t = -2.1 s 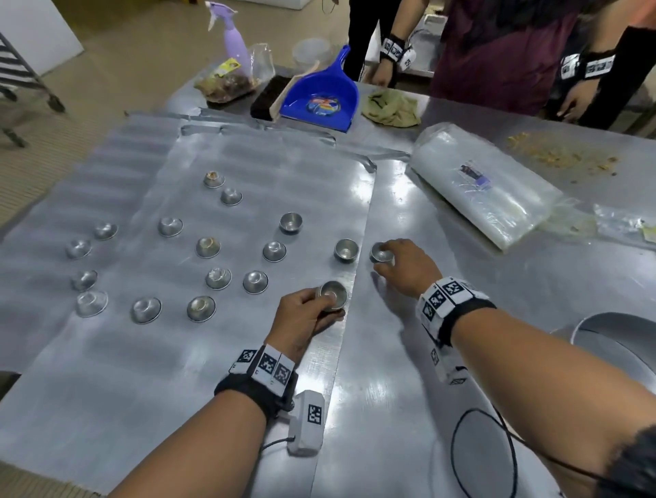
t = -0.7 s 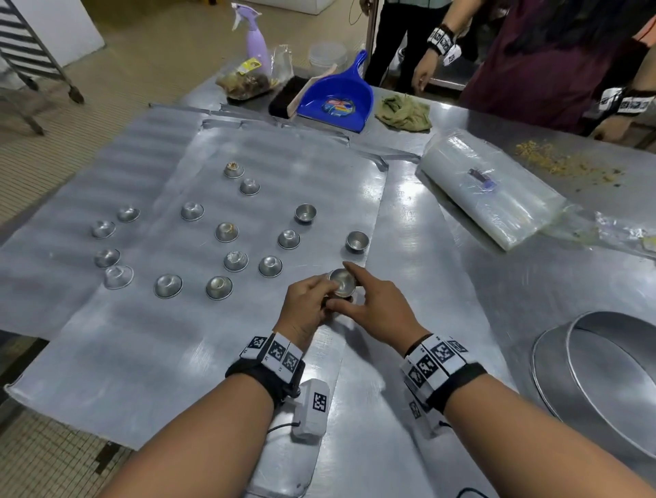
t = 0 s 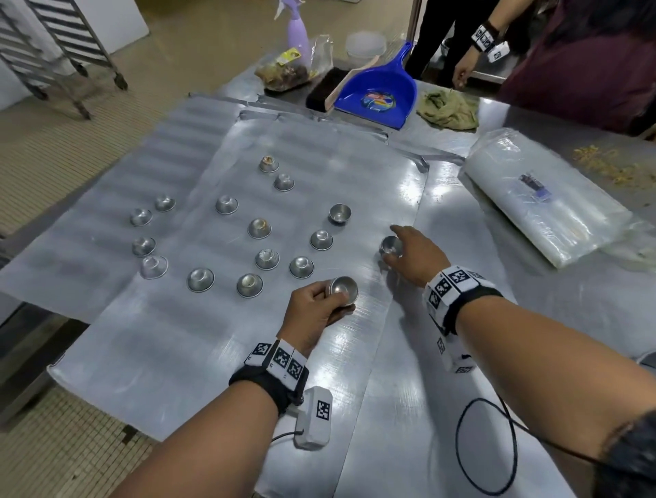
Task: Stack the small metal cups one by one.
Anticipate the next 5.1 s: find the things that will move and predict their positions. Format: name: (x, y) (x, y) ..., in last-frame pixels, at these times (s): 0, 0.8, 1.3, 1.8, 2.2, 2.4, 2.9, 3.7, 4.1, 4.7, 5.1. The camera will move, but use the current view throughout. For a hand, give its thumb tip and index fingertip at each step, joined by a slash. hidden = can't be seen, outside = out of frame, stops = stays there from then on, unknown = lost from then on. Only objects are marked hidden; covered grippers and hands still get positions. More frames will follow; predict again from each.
stack of small metal cups: (342, 291) (345, 295) (334, 305) (303, 310) (280, 310) (279, 307) (273, 309) (289, 309) (293, 308) (280, 303) (249, 302)
small metal cup: (391, 247) (394, 289) (356, 301) (306, 309) hidden hidden hidden hidden hidden hidden hidden
small metal cup: (301, 267) (301, 267) (301, 267) (301, 267) (301, 267) (301, 267) (306, 263) (329, 288) (342, 303) (284, 310) hidden
left hand: (347, 296)/(345, 288) (350, 301)/(348, 293) (325, 303)/(336, 306) (293, 299)/(306, 305) (279, 308)/(284, 312) (278, 306)/(283, 310) (271, 309)/(276, 311) (286, 309)/(290, 312) (296, 312)/(295, 306) (268, 296)/(285, 298) (231, 295)/(248, 299)
right hand: (384, 254)/(393, 226) (384, 295)/(392, 287) (342, 313)/(355, 282) (293, 330)/(307, 282) (325, 285)/(326, 270) (324, 274)/(327, 254) (317, 265)/(319, 257) (331, 295)/(338, 264) (339, 309)/(350, 276) (287, 317)/(298, 279) (256, 309)/(264, 277)

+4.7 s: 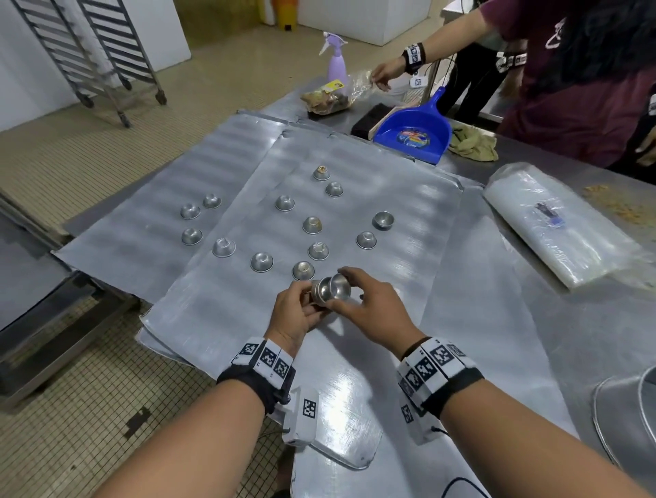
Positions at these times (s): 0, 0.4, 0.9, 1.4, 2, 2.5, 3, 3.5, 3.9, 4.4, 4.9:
stack of small metal cups: (321, 292) (294, 288) (265, 291) (279, 285) (291, 280) (321, 278) (319, 275) (329, 272) stops
small metal cup: (302, 271) (302, 271) (301, 269) (315, 276) (336, 296) (349, 278) (321, 272) hidden hidden hidden hidden
small metal cup: (366, 240) (366, 240) (366, 240) (366, 240) (366, 240) (366, 240) (366, 240) (366, 240) (362, 238) (367, 248) (373, 279)
left hand: (311, 284)/(325, 288) (278, 280)/(293, 286) (265, 292)/(268, 293) (279, 285)/(281, 288) (293, 281)/(294, 283) (316, 279)/(320, 282) (310, 267)/(321, 273) (328, 272)/(330, 277) (326, 271)/(328, 276) (326, 270)/(330, 275) (328, 278)/(330, 278)
right hand: (329, 302)/(339, 271) (304, 291)/(311, 266) (305, 280)/(301, 264) (310, 286)/(317, 270) (324, 305)/(339, 285) (339, 288)/(358, 262) (307, 286)/(333, 253) (380, 262)/(385, 257) (364, 241)/(367, 227) (363, 258)/(373, 242) (365, 284)/(377, 270)

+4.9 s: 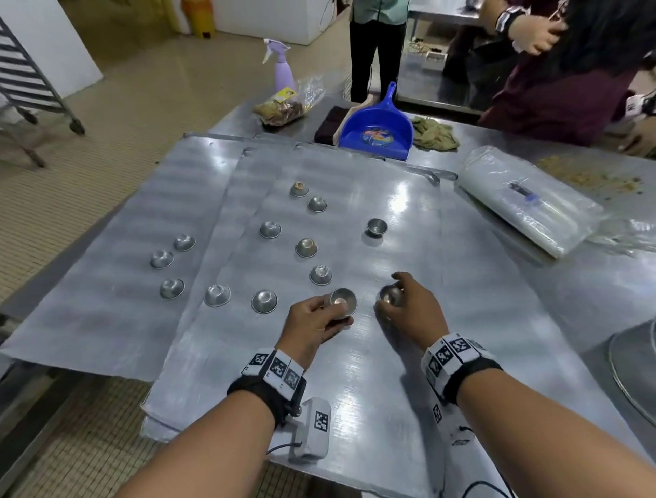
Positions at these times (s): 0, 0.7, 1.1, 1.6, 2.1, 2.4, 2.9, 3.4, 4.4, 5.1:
stack of small metal cups: (342, 302) (340, 301) (322, 302) (282, 306) (288, 310) (290, 324) (273, 344) (238, 319) (152, 315) (148, 324)
small metal cup: (391, 296) (355, 299) hidden hidden hidden hidden hidden hidden hidden hidden
small metal cup: (321, 275) (321, 275) (321, 275) (318, 273) (331, 289) (342, 304) (348, 320) (254, 312) hidden hidden
left hand: (344, 305)/(344, 303) (328, 300)/(347, 298) (304, 294)/(317, 299) (279, 305)/(284, 308) (286, 310)/(290, 312) (289, 323)/(292, 327) (271, 338)/(276, 341) (230, 308)/(249, 318) (154, 305)/(158, 314) (141, 307)/(146, 318)
right hand: (381, 302)/(388, 283) (341, 314)/(352, 282) (339, 291)/(342, 277) (320, 280)/(317, 268) (326, 296)/(331, 285) (332, 314)/(339, 301) (329, 334)/(340, 316) (233, 333)/(248, 290) (252, 302)/(260, 291) (253, 300)/(263, 288)

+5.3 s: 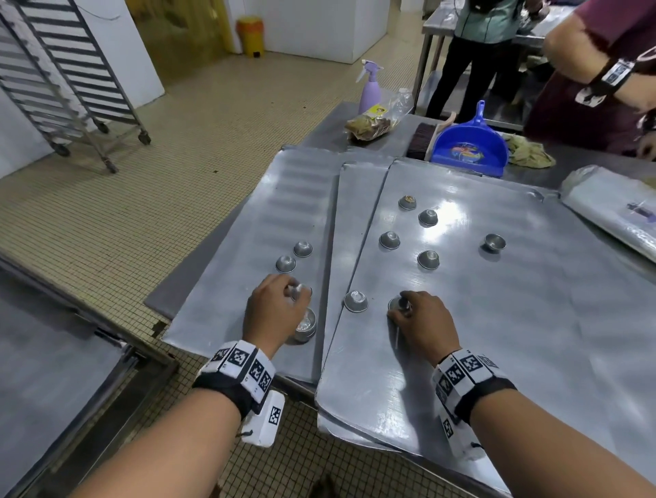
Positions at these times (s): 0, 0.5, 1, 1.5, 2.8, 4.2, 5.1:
small metal cup: (400, 305) (432, 313) (460, 326) (468, 331) hidden hidden hidden
small metal cup: (356, 301) (372, 297) (390, 292) (401, 295) (405, 272) (411, 281) (431, 268)
small metal cup: (428, 260) (428, 260) (428, 260) (428, 260) (428, 260) (450, 292) hidden
left hand: (305, 287)/(299, 288) (358, 299)/(360, 301) (395, 281)/(389, 280) (402, 300)/(408, 294) (410, 276)/(413, 274) (418, 287)/(420, 282) (431, 270)/(437, 272)
right hand: (396, 312)/(400, 305) (429, 317)/(433, 302) (447, 332)/(456, 327) (462, 337)/(466, 314) (446, 263)/(448, 246) (444, 296)/(448, 276) (447, 273)/(456, 249)

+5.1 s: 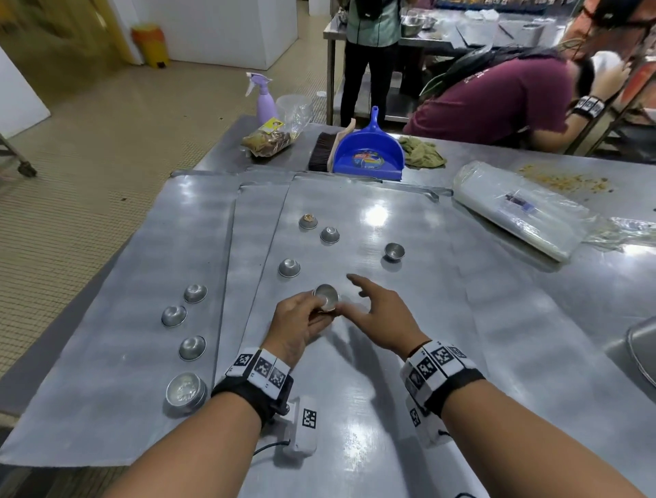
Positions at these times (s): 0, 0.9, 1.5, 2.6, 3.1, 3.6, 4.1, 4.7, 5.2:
small metal cup: (325, 298) (336, 288) (334, 299) (252, 317) (258, 314) (264, 315) (280, 312) (284, 313) (289, 297)
small metal cup: (394, 253) (389, 263) (355, 292) hidden hidden hidden hidden hidden hidden
small metal cup: (289, 268) (289, 268) (289, 268) (287, 266) (300, 277) (308, 279) (321, 296) (328, 294) (295, 287)
left hand: (323, 302)/(329, 302) (341, 291)/(341, 286) (330, 305)/(340, 300) (253, 320)/(257, 317) (259, 317)/(265, 315) (265, 318)/(271, 316) (285, 316)/(287, 311) (278, 314)/(287, 314) (287, 289)/(298, 289)
right hand: (337, 304)/(347, 274) (383, 269)/(393, 253) (342, 304)/(353, 278) (290, 270)/(285, 255) (304, 279)/(303, 275) (304, 284)/(304, 265) (317, 307)/(324, 299) (318, 302)/(326, 287) (290, 290)/(295, 269)

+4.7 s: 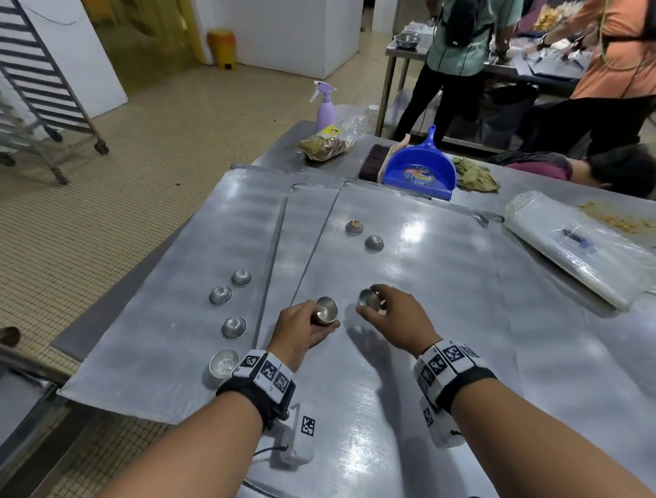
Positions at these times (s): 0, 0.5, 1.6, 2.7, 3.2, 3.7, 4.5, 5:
small metal cup: (325, 310) (333, 295) (343, 272) (360, 304) (342, 309) (210, 319) (180, 307) (180, 304)
small metal cup: (370, 300) (341, 287) hidden hidden hidden hidden hidden hidden
small metal cup: (374, 243) (374, 243) (380, 265) (402, 304) (353, 302) hidden hidden hidden
left hand: (320, 310)/(328, 311) (332, 287)/(342, 290) (345, 271)/(348, 272) (365, 310)/(368, 309) (338, 302)/(351, 303) (205, 319)/(214, 321) (180, 306)/(185, 308) (183, 305)/(187, 303)
right hand: (360, 305)/(368, 292) (337, 289)/(342, 270) (379, 267)/(387, 253) (388, 308)/(401, 290) (337, 314)/(349, 282) (284, 300)/(285, 294) (217, 296)/(218, 284) (217, 293)/(217, 279)

